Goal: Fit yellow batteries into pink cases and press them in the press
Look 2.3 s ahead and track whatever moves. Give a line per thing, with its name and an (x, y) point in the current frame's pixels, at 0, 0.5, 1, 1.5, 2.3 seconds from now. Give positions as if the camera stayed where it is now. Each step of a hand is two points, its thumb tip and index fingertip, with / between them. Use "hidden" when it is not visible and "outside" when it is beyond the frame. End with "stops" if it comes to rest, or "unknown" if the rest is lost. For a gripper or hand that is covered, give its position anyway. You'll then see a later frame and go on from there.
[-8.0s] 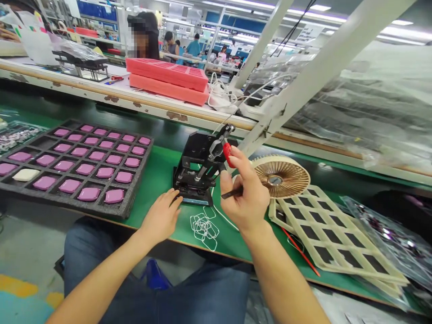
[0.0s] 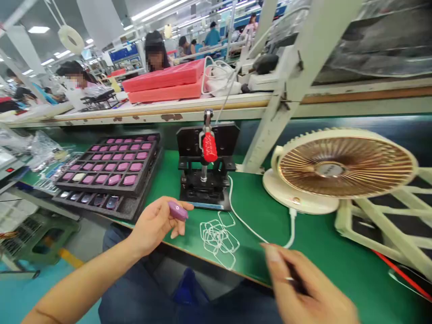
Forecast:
black tweezers: (294, 279) (236, 279) (237, 273) (236, 264) (219, 260)
closed pink case: (178, 211) (197, 238) (198, 233) (202, 240) (204, 232)
left hand: (170, 203)/(181, 210) (188, 231)/(203, 233) (199, 238)/(206, 232) (200, 242)/(213, 230) (202, 234)/(215, 229)
right hand: (267, 256)/(264, 249) (211, 249)/(208, 240) (213, 247)/(208, 237) (213, 244)/(203, 243) (215, 235)/(209, 233)

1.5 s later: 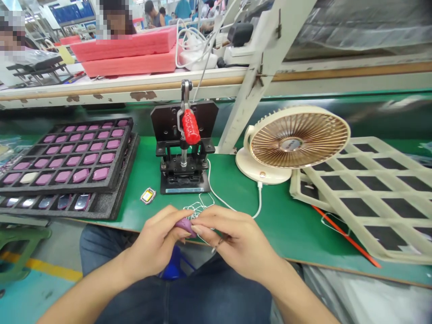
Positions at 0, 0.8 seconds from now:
black tweezers: (219, 243) (203, 241)
closed pink case: (186, 226) (187, 216)
left hand: (184, 228)/(196, 213) (186, 219)/(197, 211)
right hand: (197, 227)/(188, 229) (198, 217)/(192, 217)

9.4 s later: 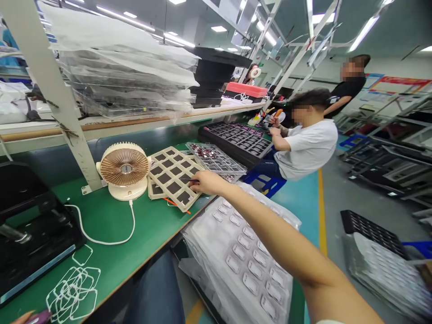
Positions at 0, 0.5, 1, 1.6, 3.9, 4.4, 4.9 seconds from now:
black tweezers: hidden (168, 194) outside outside hidden hidden hidden
right hand: (189, 174)/(191, 173) (156, 201)/(155, 194) outside outside unknown

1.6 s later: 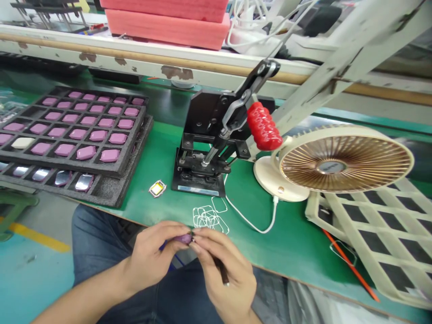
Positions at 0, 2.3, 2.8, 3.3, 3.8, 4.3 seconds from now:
black tweezers: (220, 268) hidden hidden hidden (223, 271) (222, 280)
open pink case with yellow battery: (157, 188) (157, 188) (156, 187) (157, 196) (181, 234) (180, 236)

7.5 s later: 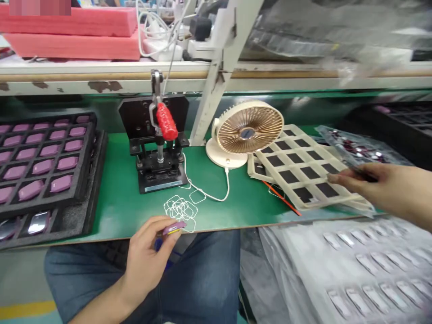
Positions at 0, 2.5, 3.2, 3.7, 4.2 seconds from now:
black tweezers: (363, 174) outside (183, 269) (195, 275) (183, 286)
open pink case with yellow battery: (174, 229) hidden (161, 259) (156, 253) (158, 251)
right hand: (317, 159)/(344, 181) (407, 265)/(417, 279) (174, 261)/(163, 238) (168, 263)/(169, 253) (170, 263)/(160, 252)

